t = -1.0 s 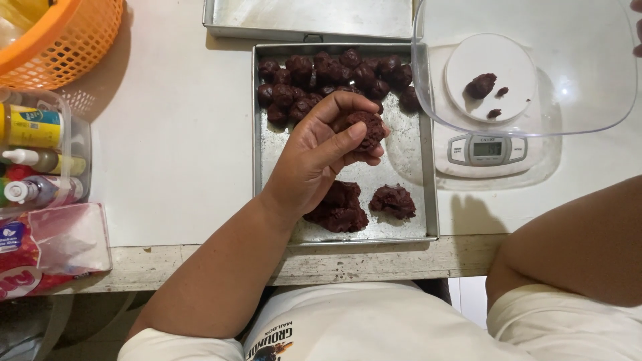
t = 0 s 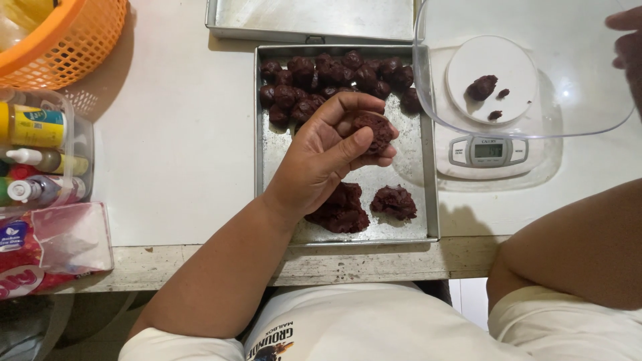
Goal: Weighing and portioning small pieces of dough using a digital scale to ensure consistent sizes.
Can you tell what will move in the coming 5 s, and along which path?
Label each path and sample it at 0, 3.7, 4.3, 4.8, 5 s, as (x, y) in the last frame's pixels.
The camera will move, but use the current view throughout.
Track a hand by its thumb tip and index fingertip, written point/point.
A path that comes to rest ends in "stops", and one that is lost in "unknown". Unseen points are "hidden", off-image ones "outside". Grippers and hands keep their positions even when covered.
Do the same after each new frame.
small dark red dough ball: (481, 88) (481, 88) (477, 90) (515, 72) (510, 87)
right hand: (618, 39)/(596, 31) (622, 37)/(608, 30) (492, 84)/(485, 84) (514, 83)/(509, 59) (511, 95)/(504, 81)

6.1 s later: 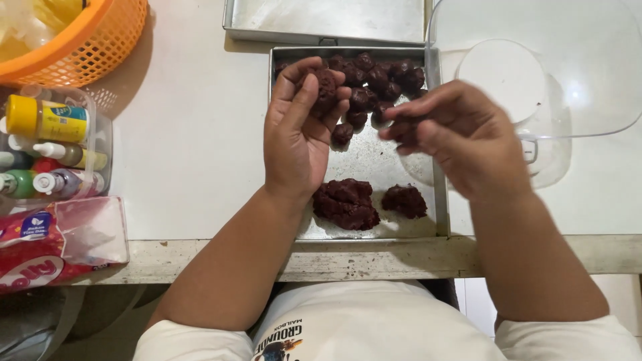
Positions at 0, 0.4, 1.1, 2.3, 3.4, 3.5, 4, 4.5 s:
large dark red dough lump: (322, 90) (303, 84) (298, 84) (285, 80) (383, 132) (384, 135) (391, 141) (381, 139)
small dark red dough ball: (403, 130) (367, 144) (372, 146) (373, 151) hidden hidden hidden hidden
left hand: (313, 82)/(316, 67) (290, 74)/(294, 60) (285, 75)/(285, 60) (272, 73)/(271, 57) (392, 143)/(401, 106) (398, 150)/(399, 115) (395, 146)/(395, 129) (389, 135)/(394, 121)
right hand: (420, 134)/(419, 115) (367, 155)/(362, 133) (375, 143)/(367, 134) (371, 157)/(374, 139) (373, 169)/(403, 111) (374, 163)/(393, 123) (393, 150)/(400, 133) (424, 137)/(429, 104)

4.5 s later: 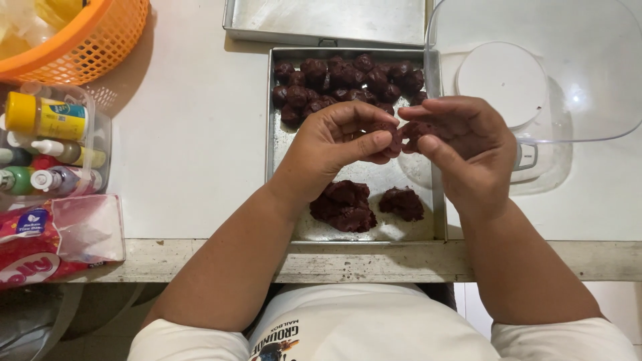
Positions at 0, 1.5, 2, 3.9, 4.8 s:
large dark red dough lump: (381, 142) (369, 123) (371, 125) (371, 125) (392, 153)
small dark red dough ball: (415, 135) (627, 38) (585, 44) (499, 93) (499, 93)
left hand: (389, 138)/(394, 124) (368, 117)/(374, 104) (369, 119)/(376, 106) (368, 117)/(376, 106) (397, 160)/(401, 140)
right hand: (424, 141)/(430, 107) (614, 37)/(603, 30) (568, 53)/(562, 30) (612, 40)/(628, 12) (429, 147)/(394, 130)

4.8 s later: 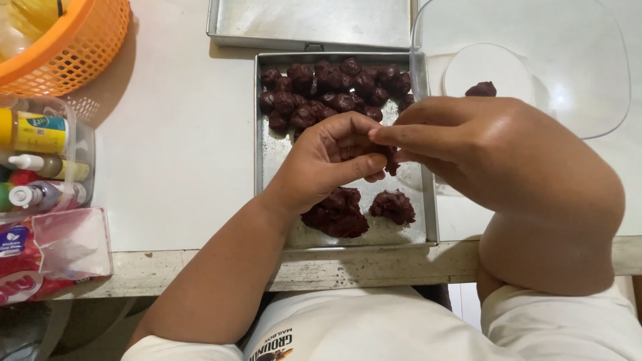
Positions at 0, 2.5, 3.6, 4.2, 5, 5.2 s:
large dark red dough lump: (377, 155) (374, 146) (358, 144) (358, 143) (365, 132) (366, 134)
left hand: (382, 162)/(386, 142) (375, 147)/(386, 125) (367, 142)/(361, 130) (369, 140)/(364, 128) (356, 123)/(369, 115) (358, 127)/(368, 115)
right hand: (413, 149)/(378, 133) (601, 32)/(588, 15) (386, 136)/(393, 141) (525, 37)/(522, 42) (601, 20)/(586, 20) (606, 24)/(584, 17)

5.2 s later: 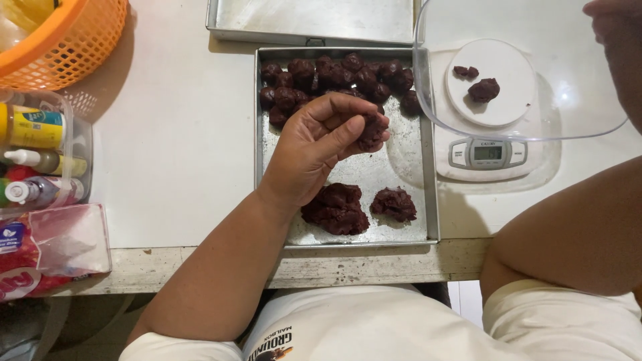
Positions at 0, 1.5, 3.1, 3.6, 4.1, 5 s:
large dark red dough lump: (368, 131) (367, 151) stops
left hand: (361, 124)/(370, 111) (377, 153)/(378, 137) (366, 142)/(370, 130) stops
right hand: (612, 20)/(590, 12) (392, 145)/(371, 132) unknown

